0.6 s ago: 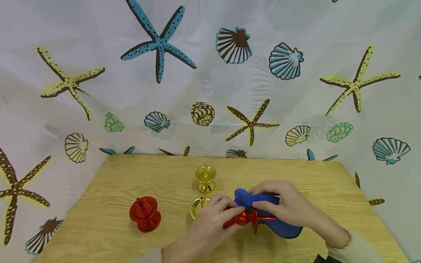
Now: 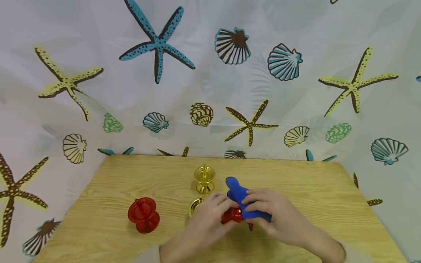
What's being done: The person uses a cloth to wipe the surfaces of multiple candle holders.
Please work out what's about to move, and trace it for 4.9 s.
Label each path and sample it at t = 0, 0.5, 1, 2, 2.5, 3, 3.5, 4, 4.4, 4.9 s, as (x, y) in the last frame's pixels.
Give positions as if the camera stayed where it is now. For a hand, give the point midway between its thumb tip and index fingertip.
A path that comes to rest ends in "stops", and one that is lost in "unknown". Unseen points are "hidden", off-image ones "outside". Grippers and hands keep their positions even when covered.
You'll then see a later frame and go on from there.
red metallic candle holder: (237, 215) (234, 213) (238, 215) (244, 219) (237, 217) (237, 216) (241, 223) (237, 211) (235, 198) (239, 192)
blue cloth with black edging: (247, 203) (259, 199) (252, 205) (272, 224) (253, 201) (255, 202) (270, 230) (272, 220) (268, 216) (260, 222)
left hand: (226, 207) (225, 205) (226, 206) (229, 211) (227, 210) (226, 209) (227, 215) (223, 207) (223, 195) (226, 188)
right hand: (232, 209) (231, 217) (230, 201) (232, 197) (232, 211) (231, 214) (236, 199) (249, 183) (252, 179) (249, 181)

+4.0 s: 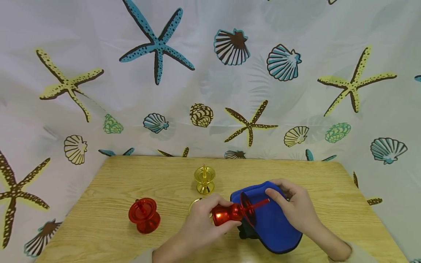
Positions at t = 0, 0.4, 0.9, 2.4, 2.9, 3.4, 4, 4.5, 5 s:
red metallic candle holder: (237, 211) (235, 198) (239, 192) (239, 201) (240, 201) (244, 201) (239, 200) stops
blue cloth with black edging: (272, 219) (268, 216) (259, 222) (264, 228) (262, 229) (263, 228) (264, 226) (264, 229) (264, 230)
left hand: (223, 207) (223, 195) (226, 188) stops
right hand: (249, 183) (252, 179) (249, 181) (244, 195) (241, 194) (244, 190) (244, 195) (245, 199) (243, 194)

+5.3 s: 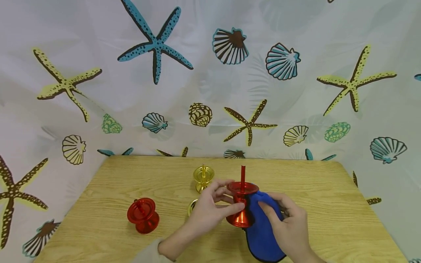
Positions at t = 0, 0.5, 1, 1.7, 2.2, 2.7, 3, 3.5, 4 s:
red metallic candle holder: (241, 201) (240, 204) (241, 205) (229, 204) (185, 185) (143, 168) (139, 174) (145, 181) (152, 181)
blue cloth with black edging: (262, 229) (266, 227) (266, 230) (264, 227) (263, 221) (262, 223) (261, 226) (257, 232) (267, 234)
left hand: (227, 187) (229, 190) (229, 191) (217, 190) (176, 174) (139, 161) (136, 166) (140, 174) (147, 174)
right hand: (243, 192) (242, 198) (243, 205) (244, 192) (248, 184) (249, 186) (249, 188) (249, 196) (259, 198)

